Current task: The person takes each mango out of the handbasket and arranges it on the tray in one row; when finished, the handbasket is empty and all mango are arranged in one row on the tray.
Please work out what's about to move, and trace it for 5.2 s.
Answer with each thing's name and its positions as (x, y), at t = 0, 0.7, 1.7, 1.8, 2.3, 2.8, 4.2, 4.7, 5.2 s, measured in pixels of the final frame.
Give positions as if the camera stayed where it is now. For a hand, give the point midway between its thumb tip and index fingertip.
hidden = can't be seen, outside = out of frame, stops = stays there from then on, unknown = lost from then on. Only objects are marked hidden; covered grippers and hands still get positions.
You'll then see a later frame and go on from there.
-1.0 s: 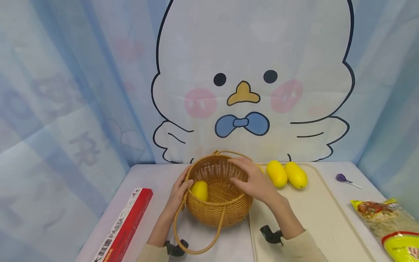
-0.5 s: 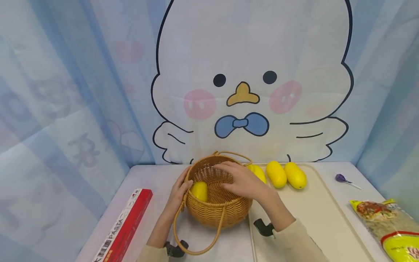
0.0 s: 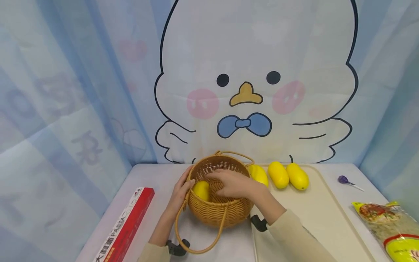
yellow mango: (202, 191) (202, 193) (208, 198) (208, 198) (210, 198) (211, 195) (221, 172) (230, 165) (246, 159)
right hand: (212, 184) (205, 192) (211, 195) (211, 196) (212, 196) (214, 192) (223, 172) (231, 165) (248, 159)

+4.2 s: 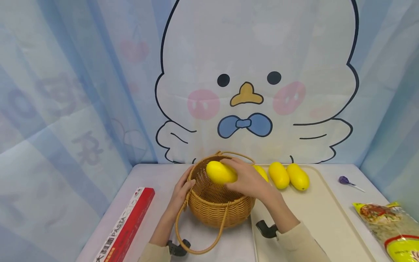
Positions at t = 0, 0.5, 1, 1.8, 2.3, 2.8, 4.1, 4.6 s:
yellow mango: (221, 172) (231, 165) (247, 159) (277, 161) (296, 160) (309, 162) (315, 176) (317, 176)
right hand: (224, 172) (232, 165) (249, 159) (278, 161) (298, 159) (312, 161) (320, 174) (323, 173)

